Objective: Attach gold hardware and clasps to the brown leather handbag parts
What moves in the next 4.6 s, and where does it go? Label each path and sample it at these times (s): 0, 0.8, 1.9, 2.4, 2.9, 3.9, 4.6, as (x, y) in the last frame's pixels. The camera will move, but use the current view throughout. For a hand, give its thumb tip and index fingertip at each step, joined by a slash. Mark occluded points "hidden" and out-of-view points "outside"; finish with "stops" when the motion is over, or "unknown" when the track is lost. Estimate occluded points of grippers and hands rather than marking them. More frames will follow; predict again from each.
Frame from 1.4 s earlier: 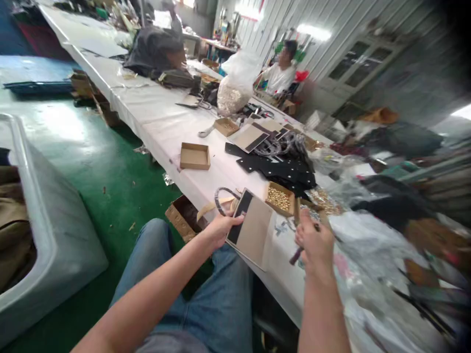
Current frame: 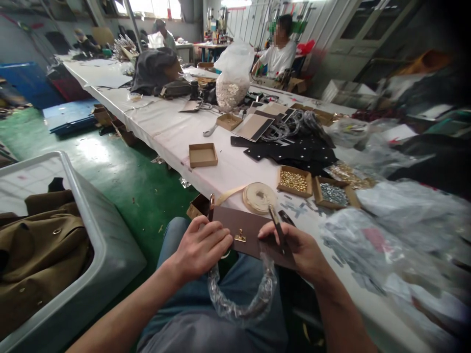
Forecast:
brown leather handbag panel with handle: (244, 238) (253, 250) (254, 238) (290, 256) (269, 248) (271, 235) (257, 240)
dark metal hand tool: (278, 230) (293, 229) stops
small gold strap clasp: hidden hidden hidden hidden hidden (406, 294) (254, 222)
right hand: (268, 250)/(276, 247) (276, 254)/(288, 251) (217, 291)/(222, 251) (281, 327)/(277, 258) (458, 317)/(433, 305) (396, 285)/(415, 293) (257, 223)/(259, 218)

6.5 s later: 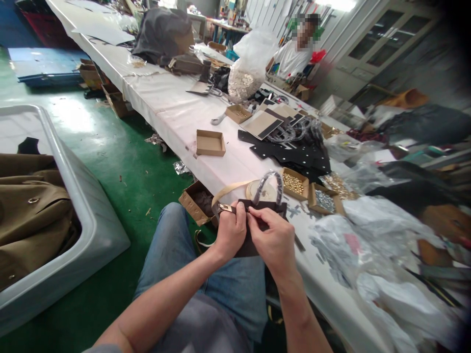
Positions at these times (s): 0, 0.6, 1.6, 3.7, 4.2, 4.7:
brown leather handbag panel with handle: (250, 228) (247, 227) (253, 230) (237, 224) (239, 227) (250, 230)
small gold strap clasp: hidden hidden hidden hidden (421, 332) (409, 309)
left hand: (245, 202)/(247, 217) (238, 205)/(243, 214) (239, 203)/(238, 201) (230, 207)/(219, 206) (231, 207)/(223, 203) (242, 209)/(234, 205)
right hand: (251, 213)/(246, 212) (248, 213)/(242, 214) (246, 215)/(236, 204) (401, 320)/(398, 316) (430, 334)/(420, 330) (429, 316)/(437, 310)

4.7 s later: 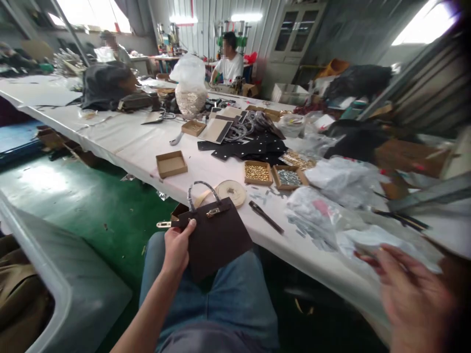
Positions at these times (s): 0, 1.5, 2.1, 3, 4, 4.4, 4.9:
small gold strap clasp: (364, 253) (228, 209) (228, 209) (229, 212) (229, 212) (228, 213) (232, 218)
left hand: (197, 219)/(195, 218) (195, 224)/(194, 220) (199, 224)/(197, 219) (202, 232)/(199, 219) (200, 232)/(199, 218) (202, 239)/(204, 221) (203, 237)/(202, 224)
right hand: (377, 253)/(382, 245) (229, 211)/(228, 206) (231, 210)/(226, 209) (232, 212)/(227, 212) (230, 214)/(228, 213) (232, 215)/(226, 216) (234, 216)/(254, 206)

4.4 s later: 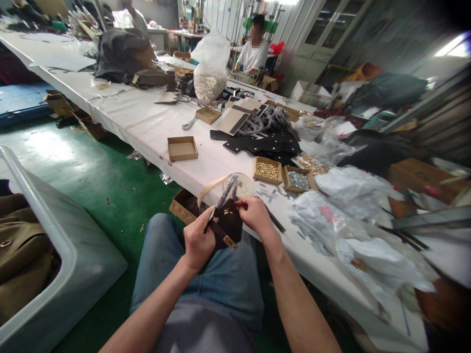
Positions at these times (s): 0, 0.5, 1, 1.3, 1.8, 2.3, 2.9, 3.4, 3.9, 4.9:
brown leather handbag panel with handle: (225, 226) (223, 226) (226, 232) (225, 233) (222, 236) (221, 240) (220, 241) (217, 243) (218, 229) (247, 263)
small gold strap clasp: (236, 204) (239, 210) (248, 214) (247, 215) (244, 213) hidden hidden (237, 209) hidden hidden
left hand: (209, 224)/(215, 207) (211, 222)/(212, 210) (208, 221)/(207, 212) (207, 221)/(205, 213) (207, 219)/(206, 213) (203, 216)/(203, 219) (204, 219)/(203, 216) (193, 215)/(198, 214) (192, 219)/(196, 220) (217, 227)/(211, 202)
right hand: (240, 206)/(233, 206) (242, 208)/(262, 201) (250, 216)/(252, 207) (247, 217)/(245, 210) (244, 214)/(246, 207) (239, 214)/(242, 209) (239, 212)/(242, 208) (235, 215)/(246, 201) (192, 246)/(199, 219) (278, 239)/(288, 229)

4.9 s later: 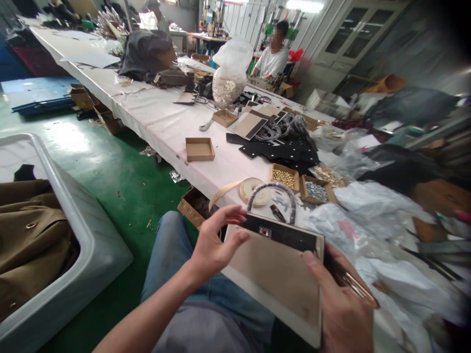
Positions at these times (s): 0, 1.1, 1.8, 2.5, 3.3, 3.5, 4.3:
brown leather handbag panel with handle: (272, 273) (263, 218) (266, 206) (262, 205) (264, 206) stops
left hand: (251, 233)/(242, 207) (242, 191)/(236, 201) (247, 189)/(242, 194) (243, 187)/(239, 190) (246, 189)/(241, 192) (246, 189)/(240, 190) (245, 189)/(243, 189)
right hand: (309, 252)/(318, 242) (284, 199)/(284, 193) (278, 188)/(280, 186) (280, 189)/(284, 188) (353, 257)/(342, 250) (351, 262)/(349, 261) (348, 260)/(343, 257)

